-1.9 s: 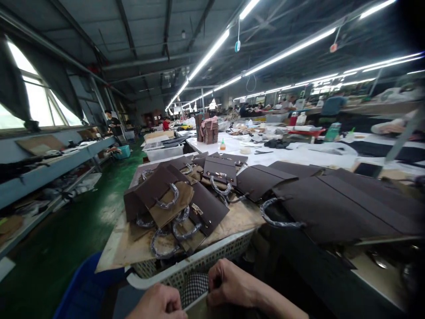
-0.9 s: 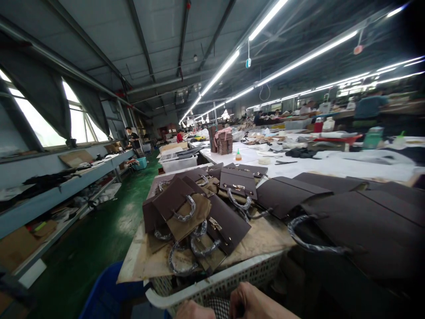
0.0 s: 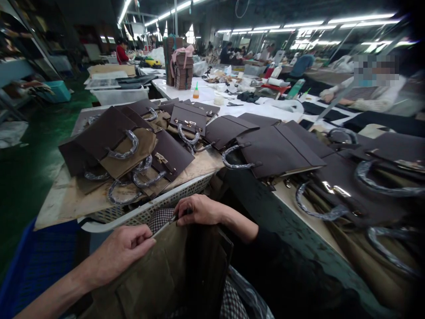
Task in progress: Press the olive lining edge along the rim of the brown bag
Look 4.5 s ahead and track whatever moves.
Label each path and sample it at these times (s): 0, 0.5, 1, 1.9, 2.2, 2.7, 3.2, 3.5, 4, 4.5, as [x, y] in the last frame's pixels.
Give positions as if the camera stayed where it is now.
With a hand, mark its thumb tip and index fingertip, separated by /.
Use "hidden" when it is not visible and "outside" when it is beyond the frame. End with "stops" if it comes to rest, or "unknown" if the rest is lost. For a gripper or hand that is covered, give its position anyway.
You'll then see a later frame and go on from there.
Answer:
brown handbag with olive lining: [171, 276] [171, 277] [168, 275] [166, 267] [163, 267] [168, 271] [170, 267] [177, 251] [174, 261] [182, 255]
left hand: [155, 238]/[145, 251] [159, 240]/[154, 246] [159, 238]/[158, 243] [178, 219]/[173, 224] [164, 220]/[156, 226] [143, 224]/[132, 230] [142, 225]/[142, 219] [154, 219]/[168, 211] [148, 229]/[162, 223] [189, 222]/[188, 217]
right hand: [178, 226]/[180, 223] [179, 221]/[180, 218] [178, 221]/[179, 217] [180, 219]/[181, 214] [198, 236]/[195, 204] [226, 264]/[210, 233] [221, 248]/[208, 232] [216, 239]/[209, 227] [219, 249]/[207, 234] [217, 244]/[208, 229]

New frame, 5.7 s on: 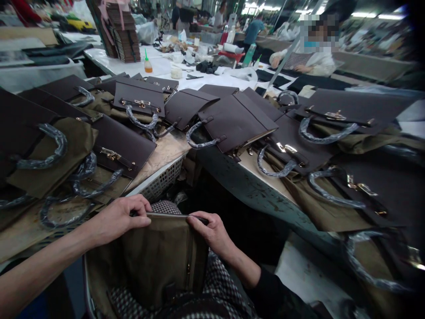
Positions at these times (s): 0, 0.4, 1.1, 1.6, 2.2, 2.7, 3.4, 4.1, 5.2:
brown handbag with olive lining: [149, 264] [150, 266] [152, 269] [134, 280] [134, 283] [134, 286] [135, 288] [121, 295] [126, 297]
left hand: [152, 220]/[142, 226] [150, 216]/[141, 223] [150, 218]/[143, 223] [137, 229]/[128, 234] [123, 225]/[113, 234] [115, 235]/[106, 243] [114, 232]/[102, 246] [85, 254]/[102, 242] [97, 258]/[98, 246]
right hand: [190, 218]/[186, 223] [190, 219]/[187, 225] [179, 225]/[180, 229] [152, 227]/[163, 231] [152, 228]/[160, 235] [124, 236]/[129, 234] [120, 237]/[126, 236] [122, 231]/[125, 231] [105, 247]/[120, 237]

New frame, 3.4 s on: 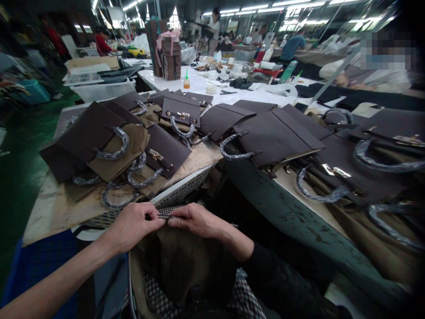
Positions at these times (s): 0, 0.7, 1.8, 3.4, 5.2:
brown handbag with olive lining: [179, 270] [170, 271] [172, 276] [180, 274] [172, 296]
left hand: [164, 219]/[154, 228] [148, 229]/[156, 225] [152, 236]/[151, 227] [156, 224]/[152, 235] outside
right hand: [170, 223]/[170, 225] [171, 219]/[171, 221] [157, 229]/[165, 225] [175, 223]/[167, 226] [224, 236]/[235, 247]

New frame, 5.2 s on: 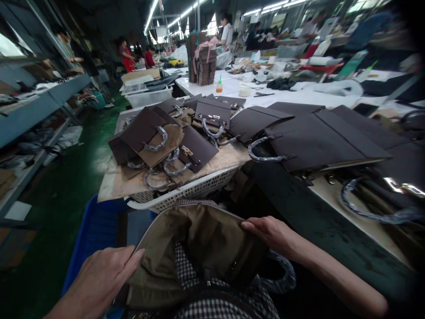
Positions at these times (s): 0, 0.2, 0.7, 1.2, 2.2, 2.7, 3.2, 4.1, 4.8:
brown handbag with olive lining: [196, 253] [198, 246] [202, 220] [234, 209] [212, 239] [199, 257] [194, 253] [173, 238] [184, 237]
left hand: [133, 260]/[141, 261] [143, 246]/[141, 252] [112, 118]/[137, 110] [148, 219]/[163, 210] unknown
right hand: [244, 223]/[254, 237] [209, 225]/[207, 191] [201, 156]/[209, 159] [254, 214]/[249, 211] unknown

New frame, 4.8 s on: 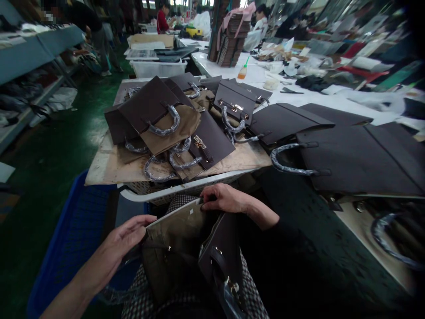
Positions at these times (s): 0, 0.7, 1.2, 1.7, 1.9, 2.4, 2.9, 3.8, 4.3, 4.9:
brown handbag with olive lining: [191, 257] [190, 263] [195, 264] [195, 267] [194, 270] [193, 271] [193, 273] [192, 271] [196, 271] [197, 272]
left hand: [147, 229]/[155, 218] [158, 227]/[158, 228] [159, 234]/[155, 237] [165, 242]/[158, 246] [164, 245]/[158, 246] [189, 217]/[182, 225] [196, 215]/[185, 217] [155, 237]/[155, 233] [156, 232]/[154, 236] [195, 215]/[181, 224]

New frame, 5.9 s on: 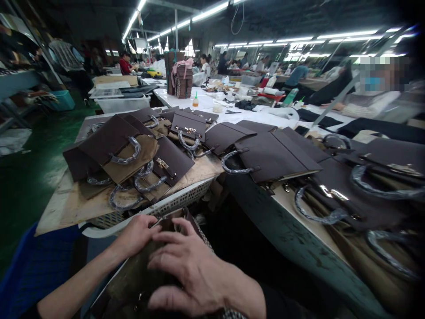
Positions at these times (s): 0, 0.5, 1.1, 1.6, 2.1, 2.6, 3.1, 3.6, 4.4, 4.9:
brown handbag with olive lining: [149, 275] [178, 289] [184, 269] [189, 261] [188, 259] [189, 262] [188, 264] [185, 265] stops
left hand: [162, 226]/[156, 236] [141, 235]/[130, 242] [146, 236]/[177, 214] [185, 227]/[181, 222] [182, 227]/[174, 226] [183, 224]/[175, 223] [184, 222]/[178, 222] [184, 221]/[177, 222] [186, 222]/[184, 218] [185, 223]/[183, 224]
right hand: [157, 292]/[155, 262] [234, 316]/[240, 313] [220, 254]/[206, 242] [227, 250]/[214, 237] [226, 242]/[217, 245] [226, 236]/[225, 253] [223, 238]/[218, 247] [222, 236]/[218, 248] [223, 239]/[213, 242] [210, 232]/[215, 244]

